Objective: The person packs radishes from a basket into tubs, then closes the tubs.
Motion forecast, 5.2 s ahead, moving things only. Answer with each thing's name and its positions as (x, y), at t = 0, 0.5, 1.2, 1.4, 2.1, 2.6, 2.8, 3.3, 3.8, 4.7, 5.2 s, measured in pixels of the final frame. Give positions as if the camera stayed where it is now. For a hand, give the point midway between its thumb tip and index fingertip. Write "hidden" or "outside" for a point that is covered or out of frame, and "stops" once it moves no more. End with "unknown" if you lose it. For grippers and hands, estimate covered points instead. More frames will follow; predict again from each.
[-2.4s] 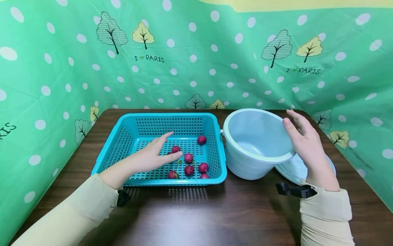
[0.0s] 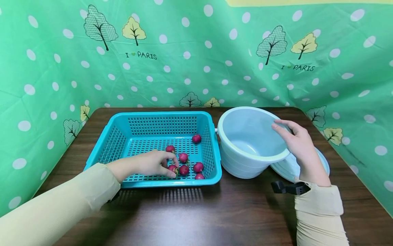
red radish: (173, 169) (178, 168) (193, 159) (199, 155) (216, 142) (234, 139) (240, 139) (249, 125) (251, 128) (247, 126) (247, 126)
left hand: (182, 174) (188, 173) (203, 163) (210, 159) (227, 144) (245, 140) (251, 139) (260, 124) (263, 128) (256, 125) (256, 124)

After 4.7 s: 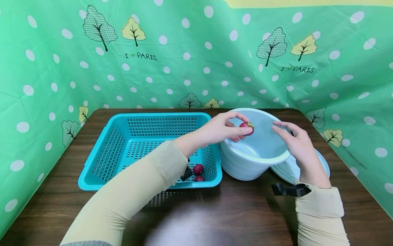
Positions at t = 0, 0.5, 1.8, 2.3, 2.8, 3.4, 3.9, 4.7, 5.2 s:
red radish: (247, 128) (247, 128) (259, 156) stops
left hand: (256, 127) (256, 126) (238, 134) (215, 144) (204, 156) (197, 172) (193, 180) (191, 177) (191, 176)

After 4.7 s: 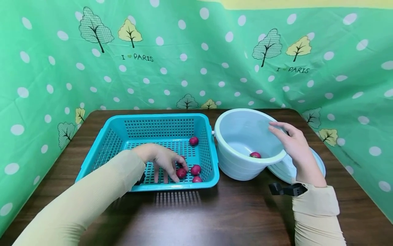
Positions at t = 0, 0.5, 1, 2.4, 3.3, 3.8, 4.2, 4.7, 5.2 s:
red radish: (181, 173) (182, 172) (186, 169) (198, 149) (202, 147) (202, 147) (204, 145) (206, 139) (215, 131)
left hand: (189, 178) (188, 176) (193, 174) (207, 152) (211, 150) (211, 150) (213, 148) (215, 141) (226, 134)

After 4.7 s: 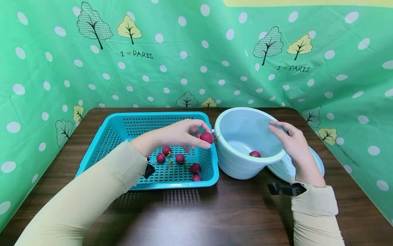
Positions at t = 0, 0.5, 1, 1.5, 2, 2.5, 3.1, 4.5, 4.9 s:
red radish: (207, 139) (216, 130) (230, 126) (237, 126) (246, 129) (248, 135) (245, 133) hidden hidden
left hand: (216, 141) (227, 133) (241, 129) (248, 130) (256, 132) (259, 136) (255, 135) stops

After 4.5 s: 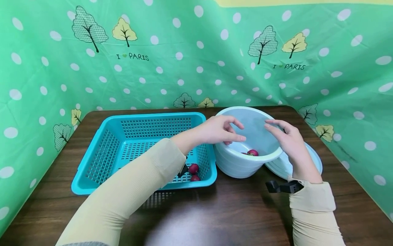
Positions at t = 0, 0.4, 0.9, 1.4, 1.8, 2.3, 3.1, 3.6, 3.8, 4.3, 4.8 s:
left hand: (250, 134) (250, 133) (243, 133) (224, 130) (214, 137) (203, 144) (193, 155) (192, 161) (193, 163) (193, 166) (193, 169)

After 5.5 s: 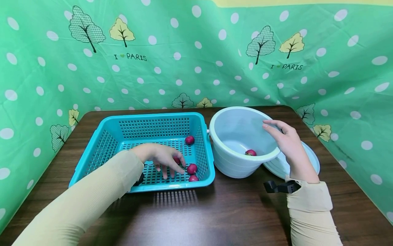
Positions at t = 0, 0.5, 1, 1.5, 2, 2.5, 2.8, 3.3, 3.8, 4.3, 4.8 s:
red radish: (192, 169) (192, 169) (192, 169) (193, 169) (193, 169) (193, 167) (195, 165) (198, 160) (203, 159) (205, 158) (210, 152)
left hand: (191, 171) (192, 173) (199, 171) (202, 171) (201, 173) (200, 170) (202, 168) (205, 162) (210, 161) (213, 161) (219, 153)

